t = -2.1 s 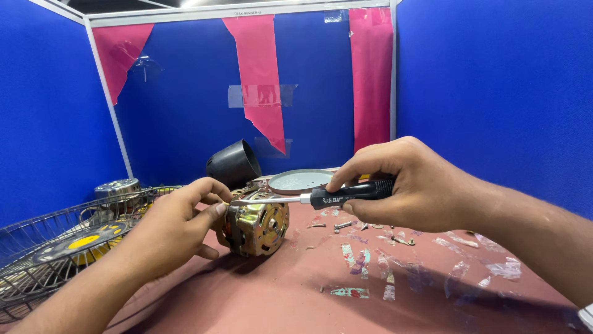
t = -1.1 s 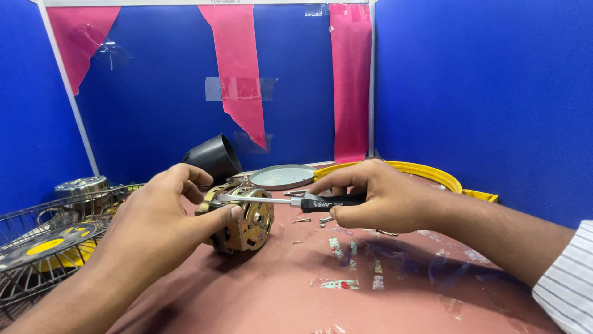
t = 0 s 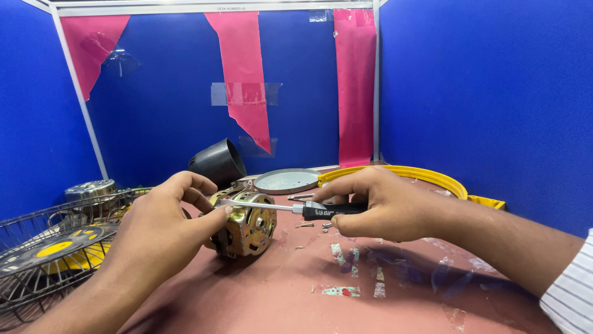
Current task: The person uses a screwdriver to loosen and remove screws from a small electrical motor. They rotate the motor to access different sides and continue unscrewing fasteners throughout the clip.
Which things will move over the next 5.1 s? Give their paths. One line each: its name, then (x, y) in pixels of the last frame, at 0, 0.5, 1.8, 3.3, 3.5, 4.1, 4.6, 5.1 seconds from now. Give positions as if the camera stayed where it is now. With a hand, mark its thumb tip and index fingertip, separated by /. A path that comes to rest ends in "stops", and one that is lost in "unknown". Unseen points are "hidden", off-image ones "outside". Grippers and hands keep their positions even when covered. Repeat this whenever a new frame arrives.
black-handled screwdriver: (315, 211) (313, 212) (319, 198) (327, 206) (328, 203) (327, 201) (327, 210) (323, 187)
left hand: (224, 211)/(208, 193) (227, 209)/(209, 196) (231, 206)/(218, 207) (228, 210)/(217, 211) (228, 211)/(217, 211) (227, 209)/(217, 211) (225, 209)/(214, 212) (228, 214)/(215, 216)
right hand: (339, 224)/(315, 206) (337, 226)/(311, 204) (349, 209)/(314, 184) (347, 218)/(321, 195) (347, 217)/(322, 193) (349, 216)/(316, 190) (345, 229)/(309, 199) (357, 192)/(313, 202)

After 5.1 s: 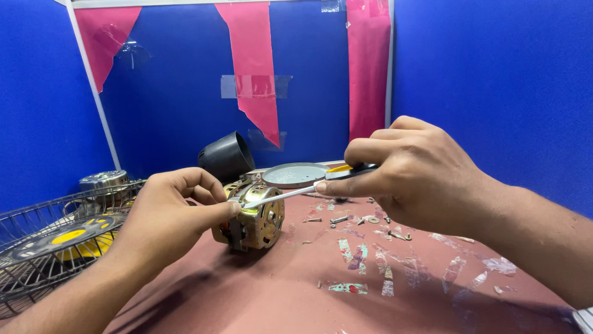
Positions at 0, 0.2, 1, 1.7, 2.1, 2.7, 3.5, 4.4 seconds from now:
black-handled screwdriver: (337, 178) (338, 193) (345, 202) (344, 205) stops
right hand: (373, 184)/(327, 194) (369, 195)/(321, 194) (356, 215)/(324, 189) (362, 216)/(321, 194) (354, 220)/(321, 191) (349, 224)/(325, 193) (353, 227)/(324, 194) (349, 224)/(326, 195)

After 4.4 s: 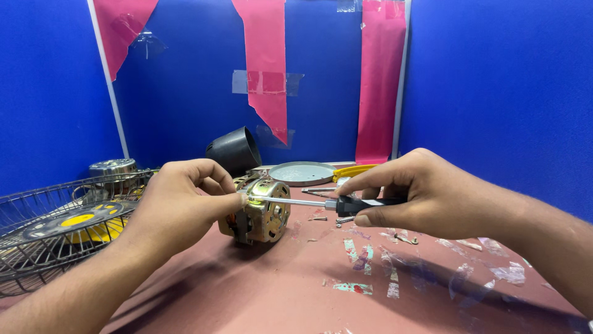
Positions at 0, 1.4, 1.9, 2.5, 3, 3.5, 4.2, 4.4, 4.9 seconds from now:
right hand: (357, 224)/(334, 194) (369, 222)/(328, 198) (371, 217)/(327, 199) (361, 234)/(330, 208) (371, 222)/(335, 193) (362, 212)/(327, 195) (358, 227)/(330, 195) stops

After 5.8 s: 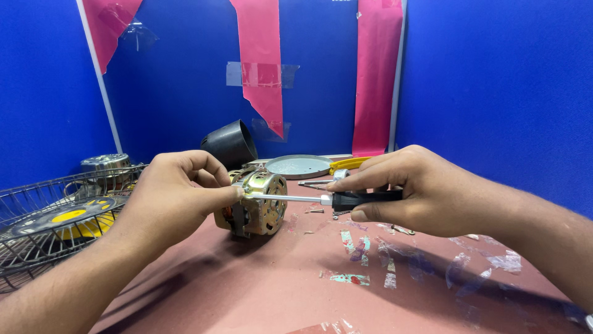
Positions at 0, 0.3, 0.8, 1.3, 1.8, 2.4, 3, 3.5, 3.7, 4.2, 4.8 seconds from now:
black-handled screwdriver: (345, 201) (347, 196) (350, 212) (351, 204) (356, 203) (353, 211) (348, 219) (347, 218) (351, 217) (346, 219) (345, 219)
right hand: (355, 220)/(326, 189) (360, 212)/(329, 183) (370, 201)/(326, 194) (373, 181)/(328, 188) (377, 179)/(335, 188) (370, 195)/(330, 198) (352, 241)/(320, 207) (352, 227)/(320, 210) (357, 210)/(323, 205) (348, 209)/(316, 203) (350, 212)/(320, 203)

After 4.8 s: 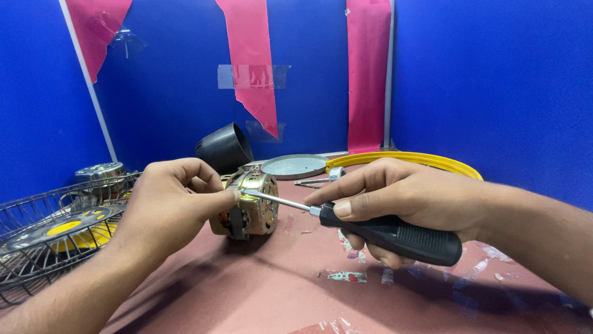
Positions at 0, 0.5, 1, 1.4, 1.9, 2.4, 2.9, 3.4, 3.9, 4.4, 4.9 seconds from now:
black-handled screwdriver: (337, 217) (337, 217) (332, 223) (338, 218) (346, 198) (343, 193) (342, 190) (340, 200) (343, 215) stops
left hand: (235, 193)/(223, 200) (236, 192)/(223, 199) (236, 192)/(223, 199) (235, 193)/(220, 198) (229, 186)/(223, 178) (227, 196)/(224, 185) (226, 196)/(228, 190) (230, 193)/(225, 193) (235, 194)/(231, 195) (234, 193)/(231, 195) (233, 195)/(234, 191)
right hand: (342, 210)/(312, 202) (342, 212)/(307, 206) (336, 233)/(298, 212) (344, 238)/(298, 208) (347, 217)/(306, 192) (343, 214)/(311, 177) (340, 211)/(310, 174) (342, 213)/(314, 190) (343, 217)/(313, 208) (345, 225)/(313, 210) (345, 236)/(309, 208)

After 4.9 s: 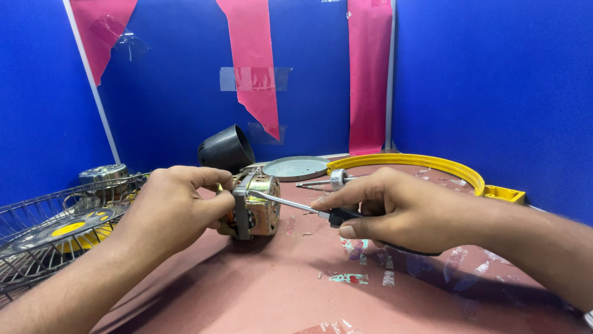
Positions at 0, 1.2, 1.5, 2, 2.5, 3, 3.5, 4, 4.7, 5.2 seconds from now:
black-handled screwdriver: (343, 218) (341, 223) (339, 224) (339, 223) (344, 207) (344, 204) (342, 225) (340, 226) (342, 221) (343, 227)
right hand: (345, 237)/(309, 210) (342, 222)/(307, 209) (340, 223)/(304, 209) (341, 230)/(301, 209) (353, 216)/(304, 201) (339, 217)/(305, 189) (342, 223)/(310, 208) (346, 218)/(310, 207) (347, 207)/(311, 203) (343, 219)/(310, 210)

